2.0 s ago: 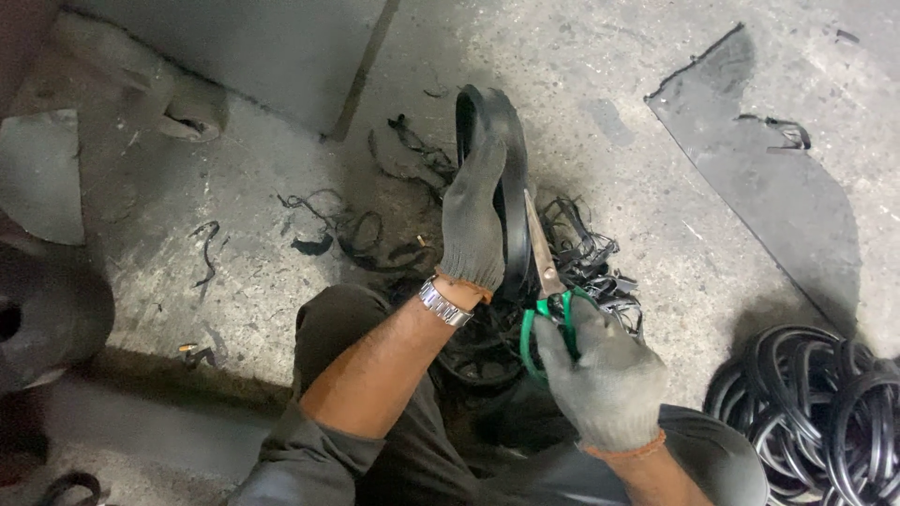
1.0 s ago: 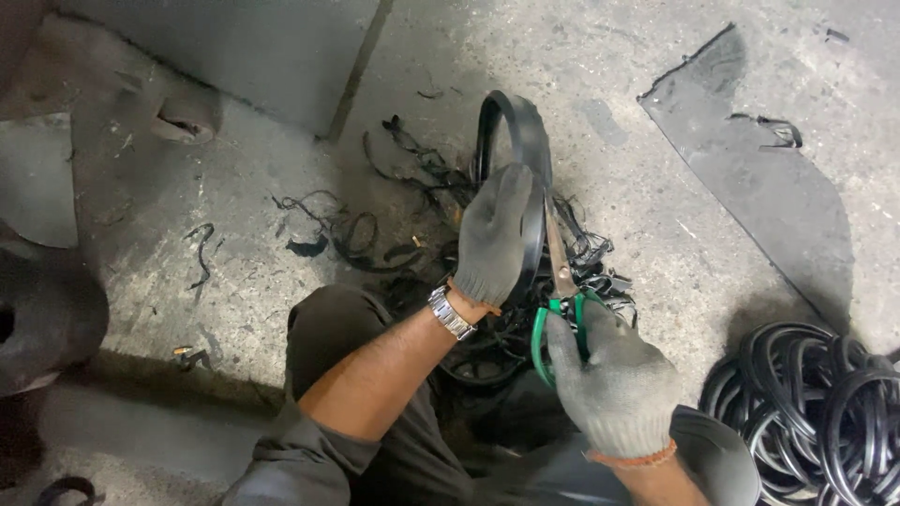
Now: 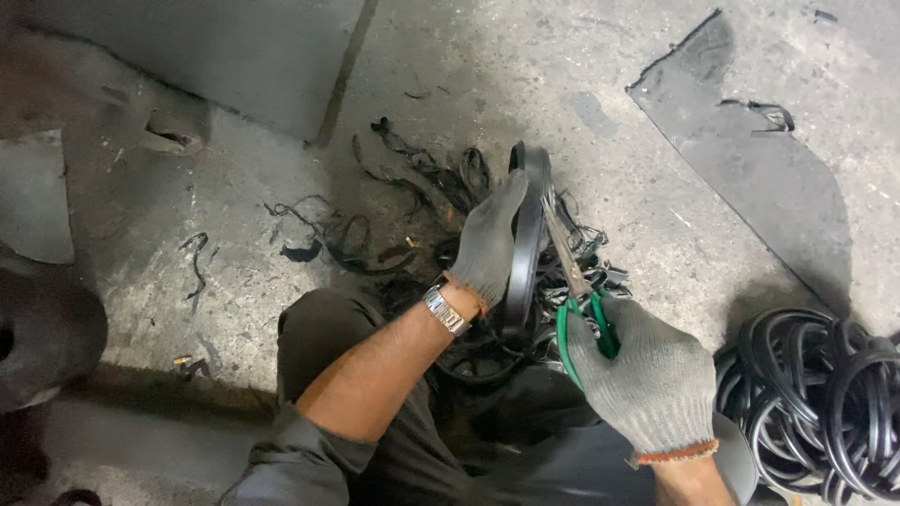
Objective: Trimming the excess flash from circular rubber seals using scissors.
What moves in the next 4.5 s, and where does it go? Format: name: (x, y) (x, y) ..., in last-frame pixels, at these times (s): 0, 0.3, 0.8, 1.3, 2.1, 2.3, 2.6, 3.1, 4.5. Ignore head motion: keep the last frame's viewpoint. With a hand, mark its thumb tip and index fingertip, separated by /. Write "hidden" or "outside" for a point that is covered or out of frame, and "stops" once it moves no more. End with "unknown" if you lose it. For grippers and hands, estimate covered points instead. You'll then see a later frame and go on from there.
green-handled scissors: (577, 284) (567, 286) (525, 293) (545, 281) (530, 291) (533, 291) (536, 289) (541, 284) (547, 278)
black rubber ring seal: (527, 239) (515, 208) (466, 182) (488, 192) (466, 182) (475, 189) (480, 190) (490, 188) (508, 189)
left hand: (517, 184)/(529, 179) (499, 170)/(517, 169) (441, 131)/(462, 129) (482, 148)/(502, 153) (450, 134)/(474, 140) (459, 137)/(481, 140) (473, 151)/(485, 140) (494, 165)/(503, 154) (511, 187)/(522, 178)
right hand: (569, 314)/(596, 316) (560, 326)/(585, 317) (517, 335)/(545, 307) (532, 320)/(562, 311) (520, 326)/(559, 306) (522, 325)/(553, 312) (526, 326)/(555, 315) (529, 321)/(558, 304) (534, 315)/(559, 305)

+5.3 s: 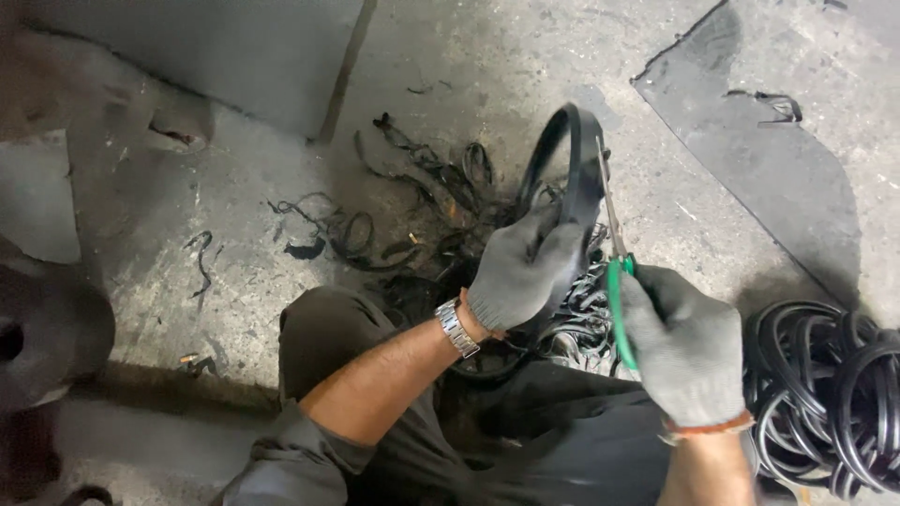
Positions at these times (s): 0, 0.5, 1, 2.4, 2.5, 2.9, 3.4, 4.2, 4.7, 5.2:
green-handled scissors: (619, 253) (668, 263) (581, 265) (541, 266) (563, 249) (621, 254) (543, 277) (533, 274) (613, 244) (591, 254)
black rubber ring seal: (562, 211) (544, 229) (509, 180) (493, 170) (509, 184) (530, 227) (481, 194) (489, 186) (550, 221) (526, 232)
left hand: (572, 237)/(577, 222) (541, 193)/(564, 206) (499, 164)/(517, 161) (504, 169)/(529, 175) (531, 193)/(541, 203) (531, 196)/(532, 186) (481, 150)/(480, 132) (486, 153)/(507, 166) (560, 206)/(566, 217) (533, 188)/(531, 170)
right hand: (617, 279)/(624, 276) (670, 291)/(667, 280) (584, 299)/(596, 282) (531, 300)/(556, 298) (551, 286)/(570, 284) (616, 280)/(633, 274) (543, 316)/(560, 297) (521, 313)/(550, 306) (613, 265)/(623, 261) (589, 280)/(599, 271)

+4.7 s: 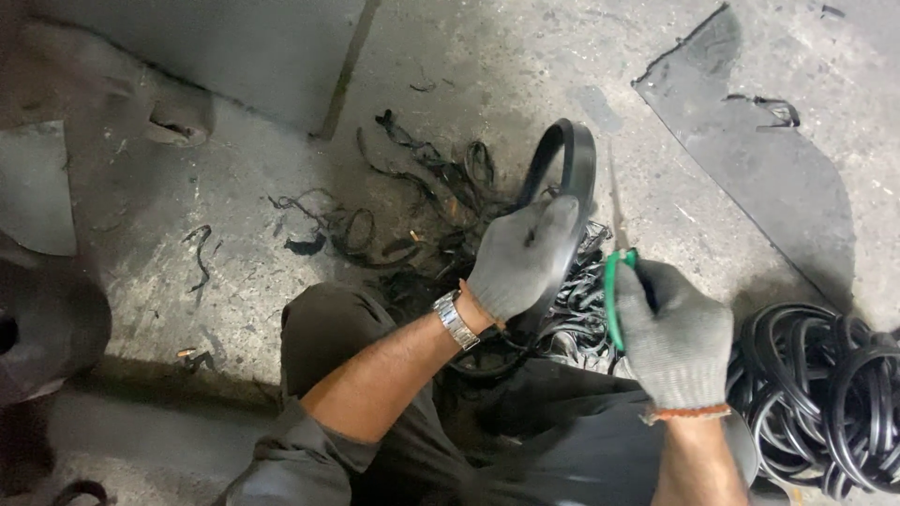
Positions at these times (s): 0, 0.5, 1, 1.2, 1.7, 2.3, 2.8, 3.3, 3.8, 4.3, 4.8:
green-handled scissors: (620, 249) (598, 259) (543, 273) (545, 274) (626, 251) (699, 232) (746, 253) (756, 247) (735, 245) outside outside
black rubber ring seal: (558, 225) (533, 235) (500, 211) (500, 211) (527, 213) (560, 264) (567, 261) (602, 239) (608, 234) (744, 296) outside
left hand: (569, 210)/(573, 221) (542, 191)/(539, 173) (493, 156)/(506, 147) (494, 157)/(513, 154) (566, 201)/(563, 200) (440, 243)/(490, 242) (438, 182)/(468, 162) (506, 172)/(501, 145) (539, 181)/(534, 150) (512, 197)/(496, 168) (517, 185)/(516, 146)
right hand: (620, 270)/(630, 266) (596, 284)/(606, 276) (529, 317)/(567, 305) (529, 314)/(569, 314) (590, 263)/(618, 281) (702, 237)/(653, 251) (713, 299)/(683, 268) (687, 265)/(714, 262) (681, 263)/(726, 276) (838, 319)/(872, 337) outside

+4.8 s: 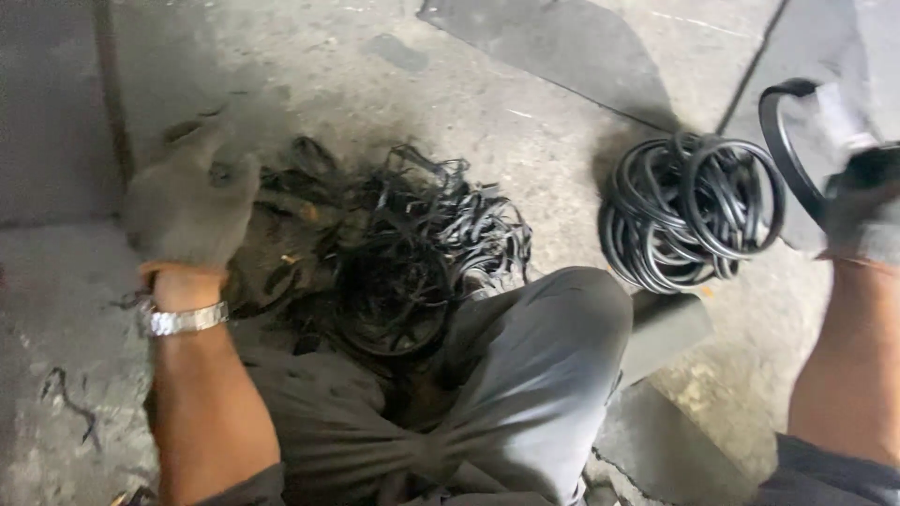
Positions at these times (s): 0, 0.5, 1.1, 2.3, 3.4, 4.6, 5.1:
green-handled scissors: (861, 152) (734, 137) (456, 143) (441, 106) (424, 66) (464, 85) (545, 57)
black rubber ring seal: (809, 155) (627, 226) stops
black rubber ring seal: (394, 298) (394, 298) (394, 298) (368, 284) (305, 161) (412, 144) (410, 125)
left hand: (250, 153)/(224, 114) (258, 172)/(219, 113) (363, 264)/(357, 267) (334, 269)/(335, 257) (209, 106)/(190, 102) (110, 91)/(126, 116) (282, 222)/(273, 219)
right hand: (802, 173)/(825, 177) (689, 152)/(708, 156) (438, 176)/(477, 166) (420, 118)/(458, 121) (406, 123)/(419, 103) (442, 122)/(481, 104) (531, 85)/(531, 89)

